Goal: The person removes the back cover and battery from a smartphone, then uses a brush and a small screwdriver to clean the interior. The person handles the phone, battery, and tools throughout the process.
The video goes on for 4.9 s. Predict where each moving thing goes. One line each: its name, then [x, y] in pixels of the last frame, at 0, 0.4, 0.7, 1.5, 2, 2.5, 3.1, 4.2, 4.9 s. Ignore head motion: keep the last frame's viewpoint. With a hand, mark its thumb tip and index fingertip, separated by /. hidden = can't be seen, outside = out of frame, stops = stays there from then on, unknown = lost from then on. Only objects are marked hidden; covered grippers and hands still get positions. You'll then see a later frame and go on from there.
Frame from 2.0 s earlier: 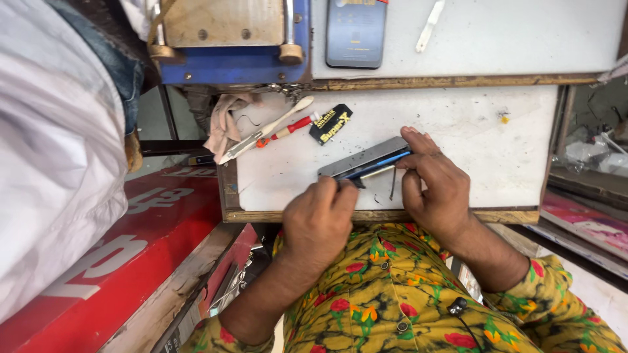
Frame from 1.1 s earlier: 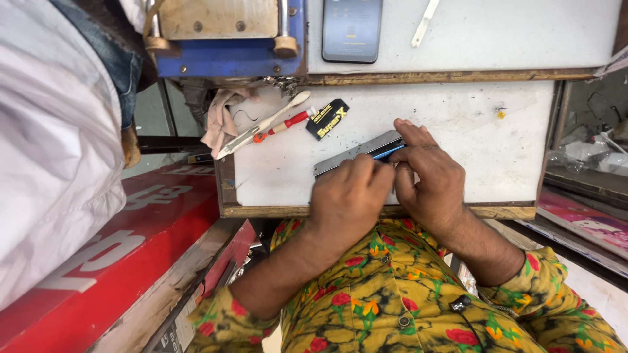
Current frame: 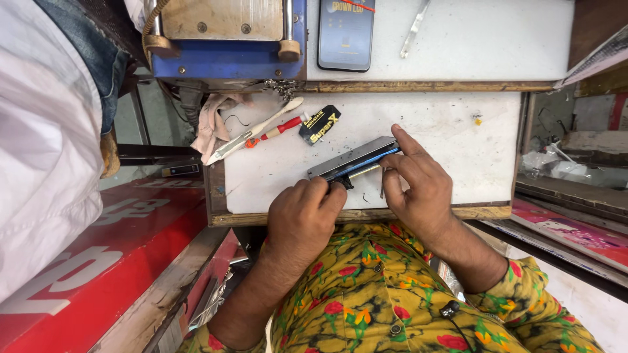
blue smartphone: [355, 161] [361, 160] [396, 167] [389, 165] [391, 164] [395, 163] [394, 161] stops
small black abrasive sheet: [344, 182] [359, 183] [370, 184] [400, 186] hidden hidden hidden [299, 137] [298, 141]
left hand: [333, 198]/[338, 190] [334, 184]/[336, 171] [367, 187]/[369, 174] [386, 194]/[394, 182] [399, 190]/[404, 177] [414, 185]/[417, 175] [402, 189]/[403, 182] [304, 140]/[284, 114] unknown
right hand: [394, 167]/[387, 162] [398, 167]/[395, 163] [431, 173]/[429, 168] [430, 178]/[424, 172] [434, 177]/[425, 171] [435, 174]/[427, 172] [431, 180]/[428, 175] [434, 178]/[429, 174] [431, 170]/[426, 165]

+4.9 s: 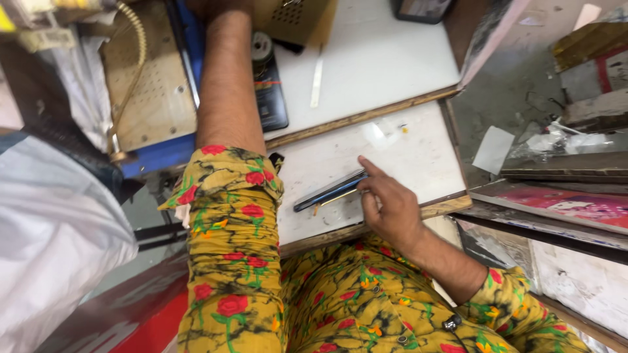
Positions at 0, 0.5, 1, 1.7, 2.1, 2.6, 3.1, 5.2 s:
clear spray bottle: hidden [312, 196] [319, 253] [337, 221] [337, 221] [336, 220] [348, 212] hidden
right hand: [369, 188]/[363, 186] [367, 187]/[361, 183] [353, 191]/[359, 189] [353, 192]/[360, 189] [359, 188]/[359, 189] [357, 188]/[357, 189] [358, 187]/[355, 188] [352, 190]/[358, 187]

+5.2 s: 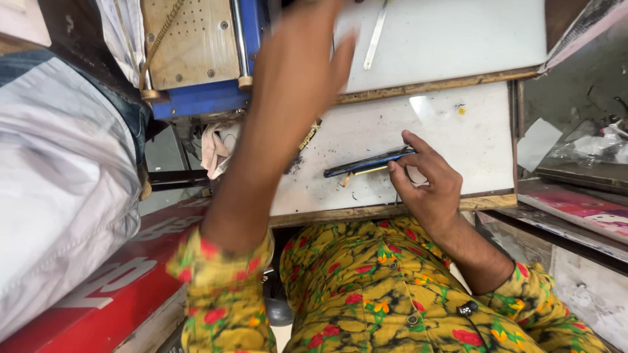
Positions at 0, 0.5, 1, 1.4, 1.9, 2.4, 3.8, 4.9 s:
blue smartphone: [370, 163] [369, 162] [372, 161] [372, 159] [378, 156] [378, 155] [385, 149] [372, 153]
small black abrasive sheet: hidden hidden [289, 163] [367, 182] [385, 164] hidden hidden hidden
right hand: [393, 164]/[400, 163] [393, 163]/[401, 161] [394, 164]/[401, 162] [395, 162]/[404, 162] [396, 158]/[403, 156] [404, 155]/[404, 154] [400, 156]/[405, 155] [396, 157]/[403, 154]

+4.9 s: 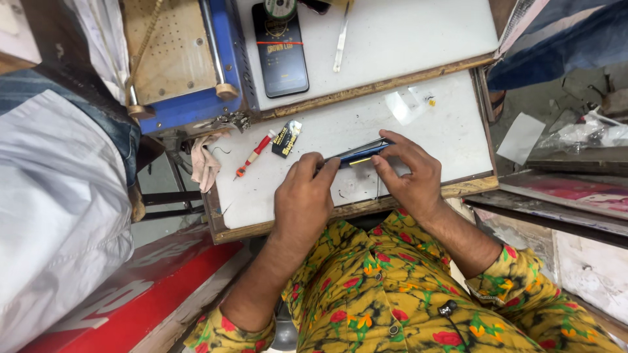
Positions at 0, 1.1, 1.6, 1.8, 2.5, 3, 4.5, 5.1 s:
small black abrasive sheet: hidden hidden hidden [347, 168] [366, 162] [367, 162] [359, 168] hidden
left hand: [328, 175]/[336, 158] [348, 177]/[352, 165] [351, 175]/[353, 168] [336, 181]/[337, 179] [359, 172]/[358, 169] [359, 172]/[360, 170] [351, 181]/[352, 174] [354, 179]/[353, 174]
right hand: [376, 157]/[382, 153] [386, 158]/[388, 155] [385, 156]/[392, 158] [387, 157]/[393, 161] [384, 158]/[391, 160] [384, 159]/[390, 161] [386, 162]/[392, 165] [387, 164]/[388, 159]

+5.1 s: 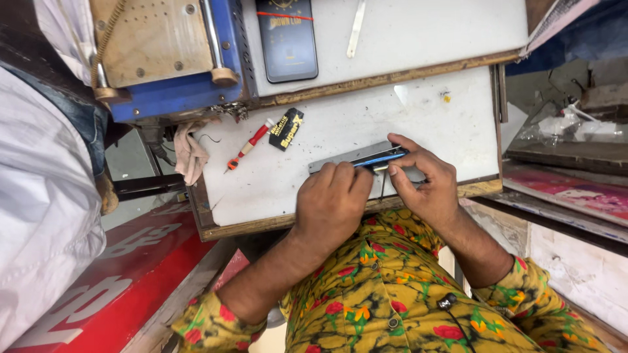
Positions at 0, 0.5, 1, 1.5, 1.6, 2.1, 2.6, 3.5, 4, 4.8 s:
blue smartphone: [359, 159] [363, 159] [360, 157] [360, 152] [359, 153] [371, 151] [368, 149] [355, 152] [358, 154] [359, 149]
left hand: [362, 185]/[362, 180] [355, 184]/[354, 177] [359, 183]/[358, 181] [386, 170]/[380, 169] [384, 172]/[381, 169] [389, 167]/[388, 166] [359, 173]/[365, 168] [327, 179]/[333, 170] [350, 182]/[357, 165] [370, 168]/[370, 162]

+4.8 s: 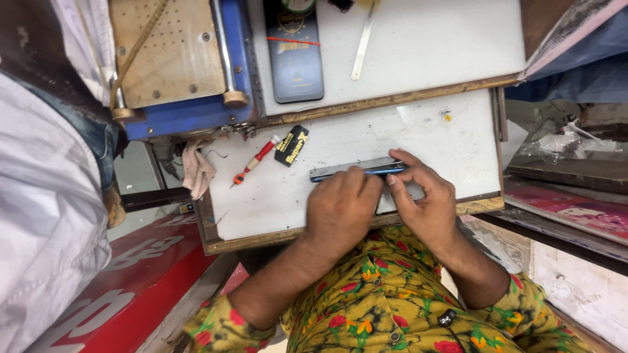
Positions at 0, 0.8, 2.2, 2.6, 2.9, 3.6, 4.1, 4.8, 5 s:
small black abrasive sheet: hidden hidden [307, 206] [317, 206] [330, 190] [339, 189] [340, 190] [354, 187] [355, 182]
left hand: [370, 190]/[370, 184] [345, 189]/[350, 183] [293, 211]/[290, 204] [302, 209]/[303, 201] [317, 200]/[319, 188] [326, 198]/[332, 181] [327, 197]/[333, 180] [335, 199]/[344, 179] [338, 201]/[346, 181]
right hand: [391, 177]/[394, 180] [392, 176]/[396, 177] [375, 190]/[375, 182] [373, 190]/[373, 183] [373, 190]/[374, 183] [373, 190]/[373, 183] [372, 193]/[373, 185] [375, 190]/[375, 184] [373, 185]/[376, 183]

